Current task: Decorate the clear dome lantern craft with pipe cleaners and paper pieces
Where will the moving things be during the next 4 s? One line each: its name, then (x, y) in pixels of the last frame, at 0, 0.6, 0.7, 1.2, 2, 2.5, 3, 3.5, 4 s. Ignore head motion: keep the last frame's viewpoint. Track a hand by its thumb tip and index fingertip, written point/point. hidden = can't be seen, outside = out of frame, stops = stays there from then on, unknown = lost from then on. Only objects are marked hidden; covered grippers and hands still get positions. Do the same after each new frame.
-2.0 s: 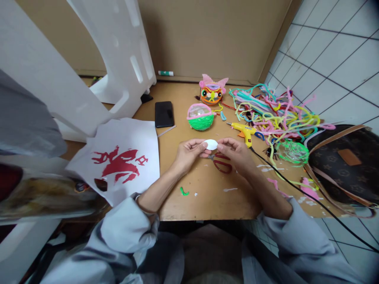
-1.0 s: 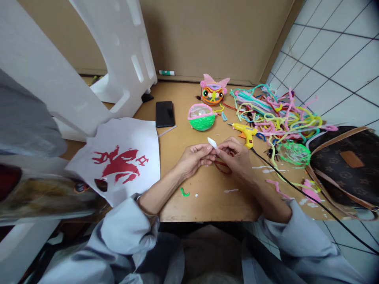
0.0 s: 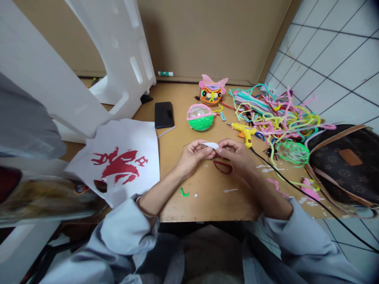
white leaf-shaped paper piece: (211, 145) (212, 145) (212, 145) (212, 146) (213, 145) (214, 145) (203, 140) (189, 132) (201, 138)
red-handled scissors: (221, 164) (221, 164) (221, 164) (221, 164) (221, 164) (221, 164) (221, 164) (213, 160) (223, 141)
left hand: (215, 150)/(209, 147) (216, 150)/(212, 149) (215, 149)/(212, 148) (213, 146)/(206, 147) (213, 147)/(209, 146) (212, 146)/(207, 144) (208, 141)/(203, 143) (195, 131)/(191, 134) (206, 139)/(202, 142)
right hand: (214, 150)/(218, 150) (215, 146)/(218, 150) (216, 145)/(218, 149) (214, 149)/(216, 151) (215, 147)/(218, 148) (214, 150)/(219, 150) (212, 153)/(214, 153) (219, 163)/(214, 161) (220, 146)/(218, 132)

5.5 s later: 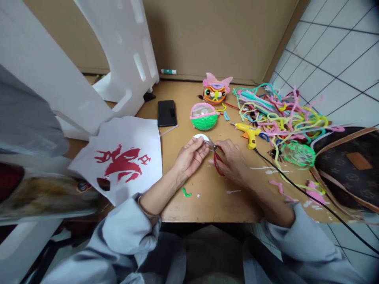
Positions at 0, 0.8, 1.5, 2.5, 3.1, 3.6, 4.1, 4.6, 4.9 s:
white leaf-shaped paper piece: (202, 137) (202, 138) (202, 137) (204, 140) (208, 144) (209, 147) (210, 150) (202, 135) (204, 138)
red-handled scissors: (216, 155) (218, 153) (221, 153) (222, 153) (223, 153) (224, 155) (222, 155) (220, 155) (218, 162)
left hand: (203, 139)/(200, 140) (206, 139)/(202, 140) (209, 138)/(203, 142) (212, 143)/(209, 145) (217, 150)/(212, 151) (218, 153)/(212, 154) (217, 155)/(210, 157) (206, 139)/(201, 139) (207, 138)/(205, 141)
right hand: (210, 157)/(211, 148) (213, 157)/(211, 151) (216, 157)/(213, 150) (218, 157)/(213, 151) (220, 159)/(214, 151) (222, 158)/(215, 153) (221, 159)/(213, 153) (223, 162)/(217, 154) (221, 165)/(215, 165)

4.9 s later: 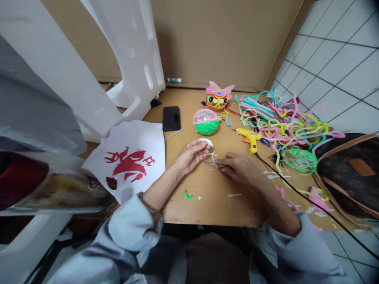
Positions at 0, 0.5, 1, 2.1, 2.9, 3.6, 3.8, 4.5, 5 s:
white leaf-shaped paper piece: (206, 141) (217, 153) (219, 155) (224, 152) (226, 148) (229, 137) (226, 141) (218, 137) (217, 140)
clear dome lantern with pink ears and green pipe cleaners: (206, 122) (206, 122) (206, 122) (206, 122) (210, 122) (216, 138) (214, 140) stops
white leaf-shaped paper piece: hidden hidden hidden (213, 164) (205, 173) stops
left hand: (209, 142)/(207, 144) (217, 150)/(214, 152) (222, 159)/(217, 152) (214, 153)/(215, 157) (214, 130)/(208, 115) (211, 134)/(196, 123) (218, 142)/(210, 134) (207, 141)/(203, 130) (208, 141)/(204, 131)
right hand: (222, 168)/(216, 169) (219, 154)/(220, 157) (223, 154)/(226, 157) (226, 151)/(228, 151) (229, 148)/(231, 149) (232, 136)/(233, 139) (230, 140)/(231, 141) (222, 138)/(225, 136) (219, 142)/(222, 140)

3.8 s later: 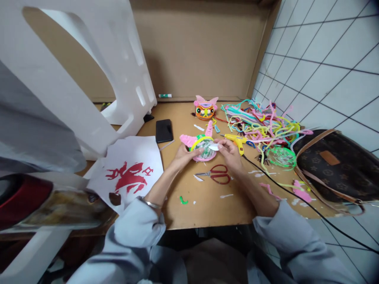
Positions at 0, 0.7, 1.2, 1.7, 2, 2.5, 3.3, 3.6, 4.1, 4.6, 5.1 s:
white leaf-shaped paper piece: (214, 147) (207, 144) (206, 147) (207, 149) stops
left hand: (206, 149)/(200, 142) (197, 149)/(194, 140) (198, 148)/(194, 140) (203, 151)/(194, 142) stops
right hand: (217, 146)/(218, 146) (210, 145)/(213, 143) (208, 149)/(210, 147) (206, 152)/(207, 149) (215, 145)/(219, 148) (214, 146)/(216, 148) (214, 148)/(217, 148) (214, 149)/(217, 148) (215, 148)/(217, 147) (214, 145)/(217, 148) (217, 142)/(224, 153)

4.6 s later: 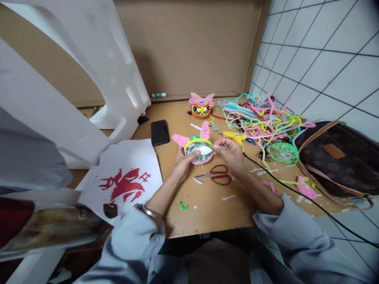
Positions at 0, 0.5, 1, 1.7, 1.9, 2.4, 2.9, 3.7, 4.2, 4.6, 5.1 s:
right hand: (211, 145)/(215, 147) (215, 141)/(223, 153) (214, 144)/(221, 152) (207, 151)/(211, 152) (207, 150)/(212, 153) (208, 149)/(213, 152) (207, 150)/(213, 153) (209, 150)/(214, 152) (208, 150)/(214, 150) (209, 150)/(210, 149) (209, 150)/(209, 149)

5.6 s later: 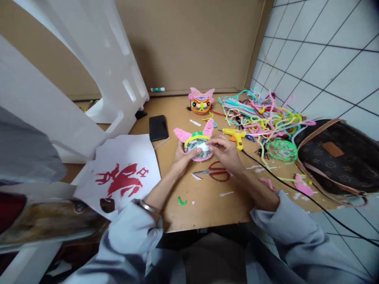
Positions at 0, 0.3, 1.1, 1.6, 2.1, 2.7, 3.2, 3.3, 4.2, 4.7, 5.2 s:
right hand: (208, 146)/(205, 146) (208, 147)/(203, 146) (208, 147)/(206, 143) (208, 151)/(206, 147) (207, 150)/(206, 148) (205, 149)/(207, 148) (207, 148)/(208, 145) (206, 148)/(208, 146) (207, 146)/(209, 145) (210, 142)/(213, 140) (208, 144)/(210, 142)

